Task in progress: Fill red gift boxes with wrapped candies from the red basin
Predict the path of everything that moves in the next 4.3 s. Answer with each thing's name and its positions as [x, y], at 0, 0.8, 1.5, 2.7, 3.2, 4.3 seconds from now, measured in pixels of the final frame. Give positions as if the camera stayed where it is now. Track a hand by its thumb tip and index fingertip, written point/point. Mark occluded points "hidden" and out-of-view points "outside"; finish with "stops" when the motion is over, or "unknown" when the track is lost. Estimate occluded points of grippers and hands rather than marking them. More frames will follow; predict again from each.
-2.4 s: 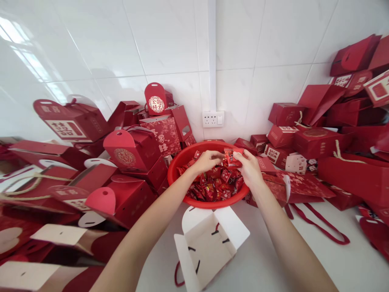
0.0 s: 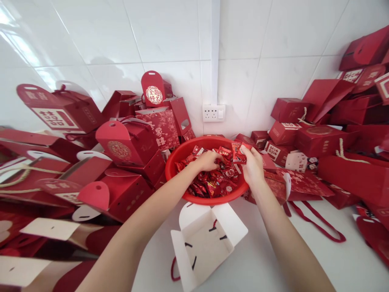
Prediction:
left hand: [217, 166]/[225, 163] [216, 152]/[220, 139] [225, 154]/[226, 147] [228, 193]/[235, 186] [227, 164]/[226, 162] [214, 197]/[231, 193]
right hand: [240, 145]/[242, 147] [238, 147]/[239, 147] [236, 147]/[236, 147] [239, 147]/[243, 148] [237, 145]/[241, 144] [243, 143]/[246, 140]

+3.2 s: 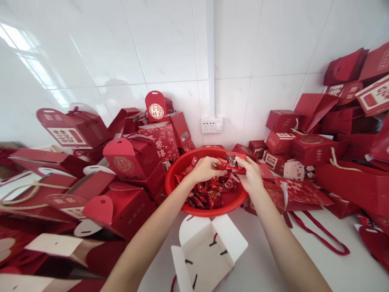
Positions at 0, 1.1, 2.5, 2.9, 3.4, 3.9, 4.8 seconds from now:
handful of red wrapped candies: [235, 163] [243, 164] [240, 163] [221, 175] [218, 196] [221, 188] [228, 181]
left hand: [226, 175]/[225, 173] [214, 208]/[231, 204] [211, 172]/[210, 167] [207, 180]/[205, 175] [192, 186]/[191, 172] [201, 200]/[204, 182] [203, 217]/[209, 216]
right hand: [234, 157]/[238, 156] [239, 155]/[242, 152] [235, 156]/[239, 153] [213, 178]/[215, 170] [207, 210]/[204, 204] [203, 195]/[209, 184] [208, 186]/[216, 178]

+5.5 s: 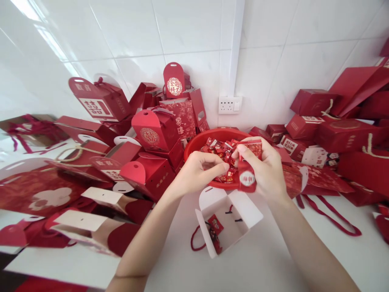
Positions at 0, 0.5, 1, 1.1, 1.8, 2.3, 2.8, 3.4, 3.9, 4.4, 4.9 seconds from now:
red gift box with white interior and cord handles: [225, 222] [225, 222] [225, 222] [225, 222] [224, 227] [230, 240] [231, 240] [234, 237] stops
handful of red wrapped candies: [248, 161] [241, 158] [227, 208] [222, 230] [222, 230] [226, 240] [234, 241] hidden hidden hidden hidden
left hand: [232, 168]/[228, 177] [235, 174]/[230, 183] [212, 186]/[213, 188] [210, 186]/[211, 187] [207, 209]/[211, 200] [204, 234]/[222, 204] [217, 241]/[219, 192] [219, 235]/[235, 220] [232, 244]/[235, 226] [228, 236]/[224, 200] [218, 231]/[215, 209]
right hand: [238, 144]/[241, 146] [243, 143]/[237, 143] [226, 197]/[221, 188] [225, 205]/[219, 197] [248, 223]/[248, 207] [258, 249]/[253, 213] [258, 253]/[256, 214] [261, 250]/[244, 224] [271, 222]/[268, 218] [249, 232]/[248, 218] [248, 230]/[247, 218]

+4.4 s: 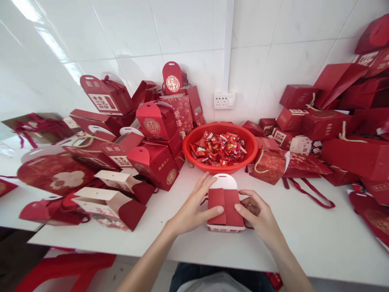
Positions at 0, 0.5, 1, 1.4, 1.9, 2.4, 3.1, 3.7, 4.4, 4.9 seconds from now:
left hand: [219, 206]/[217, 180] [211, 201]/[209, 189] [217, 205]/[211, 205] [215, 205]/[215, 195] [218, 210]/[215, 202] [213, 209]/[214, 201] [199, 187]/[200, 183] [221, 201]/[218, 173] [220, 207]/[223, 195] [226, 207]/[232, 202]
right hand: [236, 202]/[238, 195] [235, 199]/[236, 194] [227, 202]/[232, 190] [226, 206]/[229, 193] [226, 204]/[228, 194] [266, 188]/[266, 186] [261, 199]/[257, 189] [236, 219]/[234, 204] [246, 200]/[247, 195] [244, 203]/[236, 189]

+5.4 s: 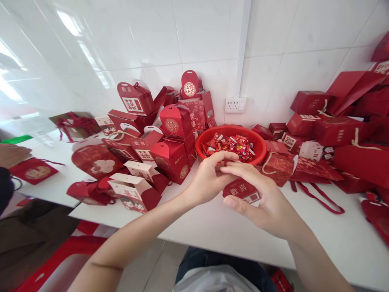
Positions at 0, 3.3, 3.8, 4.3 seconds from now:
red gift box with white interior and cord handles: [277, 148] [277, 148] [277, 148] [280, 133]
right hand: [225, 198]/[221, 169] [298, 174]/[295, 173] [275, 131]/[276, 130] [295, 117]/[295, 117]

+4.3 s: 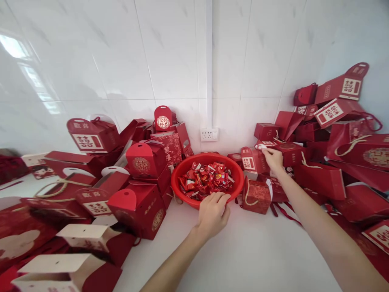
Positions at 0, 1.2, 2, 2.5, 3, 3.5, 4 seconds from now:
red gift box with white interior and cord handles: [253, 161] [236, 234] [234, 241] [228, 250] [224, 248] [217, 244] [209, 251]
left hand: [225, 204]/[231, 198] [222, 221]/[231, 225] [211, 240]/[228, 222] [203, 249]/[214, 229] [199, 242]/[208, 223] [226, 273]/[217, 232] outside/[211, 225]
right hand: [261, 145]/[261, 145] [241, 219]/[234, 209] [247, 227]/[238, 212] [244, 226]/[235, 223] [237, 233]/[226, 235] [244, 226]/[234, 219] [228, 262]/[221, 236]

